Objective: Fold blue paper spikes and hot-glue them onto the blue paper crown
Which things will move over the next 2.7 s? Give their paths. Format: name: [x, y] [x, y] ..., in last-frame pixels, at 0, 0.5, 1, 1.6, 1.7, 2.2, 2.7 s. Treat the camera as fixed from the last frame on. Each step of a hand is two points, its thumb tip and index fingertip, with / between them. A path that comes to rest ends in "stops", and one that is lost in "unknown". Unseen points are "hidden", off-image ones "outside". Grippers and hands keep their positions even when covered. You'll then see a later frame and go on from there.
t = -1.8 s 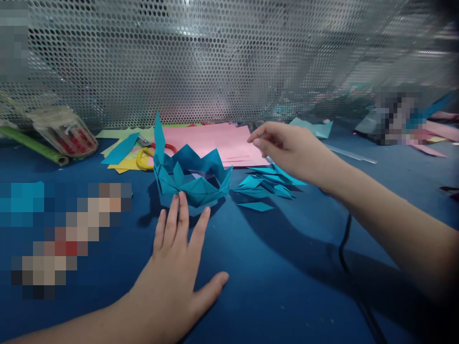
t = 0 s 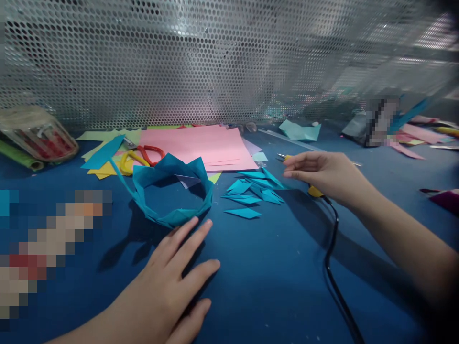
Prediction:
blue paper crown: [174, 190] [174, 190] [174, 192] [157, 189] [168, 185] [174, 192] [174, 192]
folded blue paper spike: [273, 179] [270, 176] [277, 169] [276, 168] [275, 169] [221, 251] [215, 249]
left hand: [192, 290]/[217, 262] [192, 283]/[216, 258] [154, 228]/[176, 203] [142, 250]/[182, 219] [170, 231]/[188, 201] [206, 269]/[208, 246] [200, 272]/[203, 253]
right hand: [283, 174]/[283, 170] [271, 178]/[268, 170] [286, 165]/[284, 163] [290, 167]/[280, 165] [282, 170]/[274, 164] [228, 257]/[217, 246] [306, 163]/[311, 160]

